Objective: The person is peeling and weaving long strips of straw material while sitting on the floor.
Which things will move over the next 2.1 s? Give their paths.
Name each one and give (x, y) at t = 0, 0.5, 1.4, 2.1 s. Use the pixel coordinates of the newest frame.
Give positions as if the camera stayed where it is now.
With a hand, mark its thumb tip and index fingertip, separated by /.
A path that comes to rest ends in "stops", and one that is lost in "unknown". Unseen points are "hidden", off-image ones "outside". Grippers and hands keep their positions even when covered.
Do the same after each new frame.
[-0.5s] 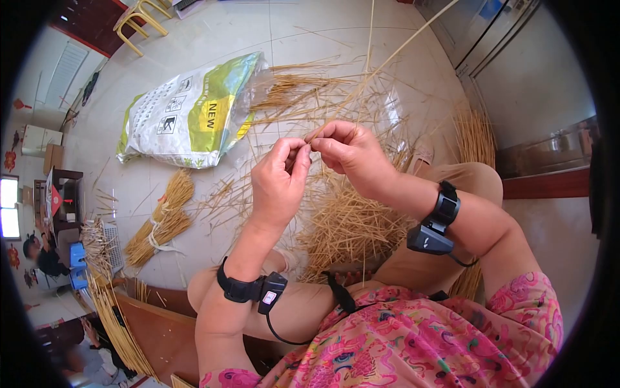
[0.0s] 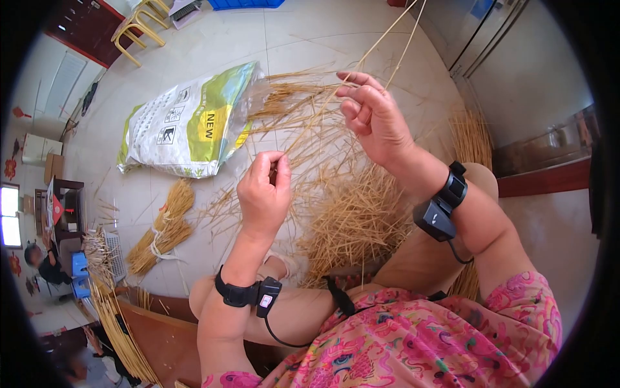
right hand: (348, 90)/(342, 79) (342, 89)/(338, 89) (330, 101)/(332, 104) (321, 115)/(322, 116)

